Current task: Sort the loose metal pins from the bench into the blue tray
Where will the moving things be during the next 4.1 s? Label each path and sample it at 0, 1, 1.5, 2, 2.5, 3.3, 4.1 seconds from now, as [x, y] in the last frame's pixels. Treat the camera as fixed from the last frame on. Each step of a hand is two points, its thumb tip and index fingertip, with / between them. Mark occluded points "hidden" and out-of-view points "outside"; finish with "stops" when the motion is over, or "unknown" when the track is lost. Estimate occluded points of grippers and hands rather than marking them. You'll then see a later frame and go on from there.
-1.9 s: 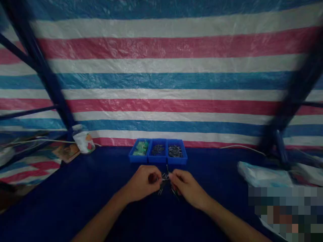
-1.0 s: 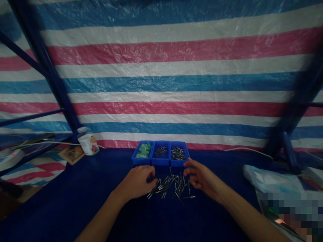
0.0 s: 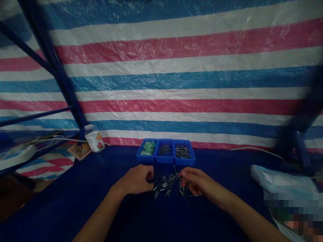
small metal pin: hidden [175, 179] [184, 170] hidden hidden hidden hidden
left hand: [150, 184]/[151, 181] [173, 182]/[172, 189] [163, 167]/[164, 171] [156, 177]/[157, 179] [154, 187]/[156, 188] [156, 184]/[158, 186] [155, 182]/[159, 183]
right hand: [181, 171]/[179, 176] [175, 176]/[179, 186] [185, 163]/[193, 175] [185, 163]/[183, 163] [193, 161]/[191, 160] [188, 167]/[179, 163] [182, 173]/[177, 171]

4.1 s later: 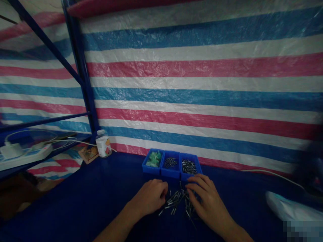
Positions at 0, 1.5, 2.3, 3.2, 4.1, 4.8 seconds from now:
left hand: [159, 198]/[164, 199] [174, 198]/[177, 201] [177, 194]/[179, 195] [157, 199]/[157, 193] [152, 194]/[158, 192] [182, 195]/[179, 203]
right hand: [190, 190]/[184, 188] [183, 192]/[184, 201] [187, 189]/[186, 192] [191, 182]/[189, 187] [186, 187]/[187, 193] [182, 193]/[184, 199]

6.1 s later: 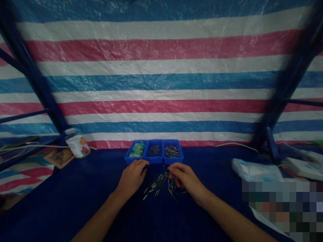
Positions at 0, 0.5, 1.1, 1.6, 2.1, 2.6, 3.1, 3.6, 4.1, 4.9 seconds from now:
left hand: [144, 169]/[150, 165] [148, 173]/[154, 170] [157, 177]/[161, 176] [160, 179]/[163, 178] [155, 169]/[157, 164] [146, 189]/[150, 186] [146, 190]/[150, 188] [151, 185]/[153, 183] [157, 181]/[157, 181] [138, 180]/[144, 174]
right hand: [168, 167]/[168, 171] [166, 170]/[166, 174] [165, 175]/[168, 186] [166, 172]/[167, 180] [180, 157]/[177, 161] [174, 163]/[174, 168] [173, 162]/[174, 168] [163, 178]/[164, 181] [164, 179]/[164, 184] [173, 163]/[173, 168]

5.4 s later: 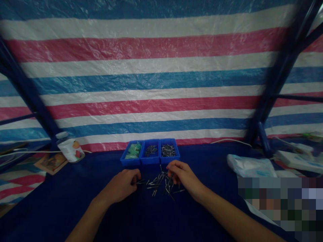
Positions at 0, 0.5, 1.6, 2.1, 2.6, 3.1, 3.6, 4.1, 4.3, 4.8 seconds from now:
small metal pin: [140, 183] [151, 178] [169, 163] hidden hidden hidden hidden hidden hidden hidden
small metal pin: hidden hidden hidden hidden hidden [158, 173] [161, 175] [176, 164] hidden hidden
left hand: [133, 186]/[140, 182] [144, 182]/[148, 181] [147, 178]/[152, 171] [146, 178]/[149, 178] [148, 175]/[149, 178] [154, 174]/[155, 176] [157, 178]/[157, 182] [153, 173]/[153, 177] [146, 174]/[149, 176] [143, 175]/[145, 178]
right hand: [167, 166]/[168, 170] [160, 182]/[156, 175] [172, 156]/[175, 167] [170, 161]/[170, 166] [167, 165]/[169, 170] [162, 172]/[165, 180] [163, 168]/[166, 175] [176, 154]/[181, 163] [178, 154]/[176, 157] [171, 160]/[172, 168]

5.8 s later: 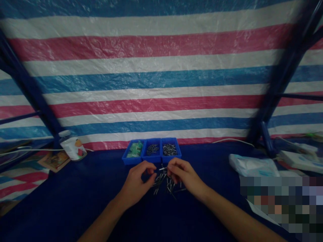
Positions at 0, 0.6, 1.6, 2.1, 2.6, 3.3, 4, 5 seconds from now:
small metal pin: hidden hidden hidden [156, 176] [160, 173] [168, 164] hidden hidden
small metal pin: hidden hidden hidden hidden hidden hidden [156, 175] [169, 162]
left hand: [154, 173]/[156, 171] [152, 183]/[153, 182] [151, 182]/[154, 185] [151, 176]/[152, 181] [155, 170]/[157, 174] [151, 165]/[151, 170] [152, 174]/[154, 176] [152, 168]/[154, 169]
right hand: [166, 165]/[169, 171] [171, 159]/[171, 160] [168, 165]/[168, 170] [167, 167]/[167, 172] [164, 172]/[162, 173] [172, 158]/[172, 167] [167, 163]/[167, 169] [174, 157]/[175, 167]

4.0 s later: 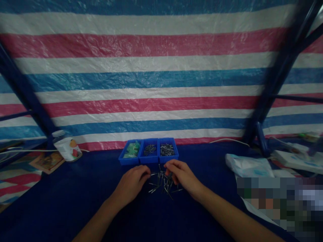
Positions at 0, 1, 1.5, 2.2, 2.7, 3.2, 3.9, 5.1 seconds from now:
small metal pin: [153, 174] [167, 162] hidden hidden hidden hidden hidden hidden
small metal pin: hidden hidden hidden [158, 170] [160, 173] [169, 168] hidden hidden
left hand: [149, 174]/[152, 176] [149, 168]/[151, 169] [152, 172]/[159, 169] [154, 170]/[157, 170] [155, 173]/[158, 174] [150, 168]/[154, 168] [150, 182]/[153, 186] [150, 170]/[154, 159]
right hand: [165, 163]/[165, 168] [171, 157]/[173, 166] [167, 162]/[167, 169] [161, 170]/[161, 174] [161, 171]/[160, 175] [170, 158]/[174, 170] [168, 160]/[169, 166] [171, 158]/[171, 162]

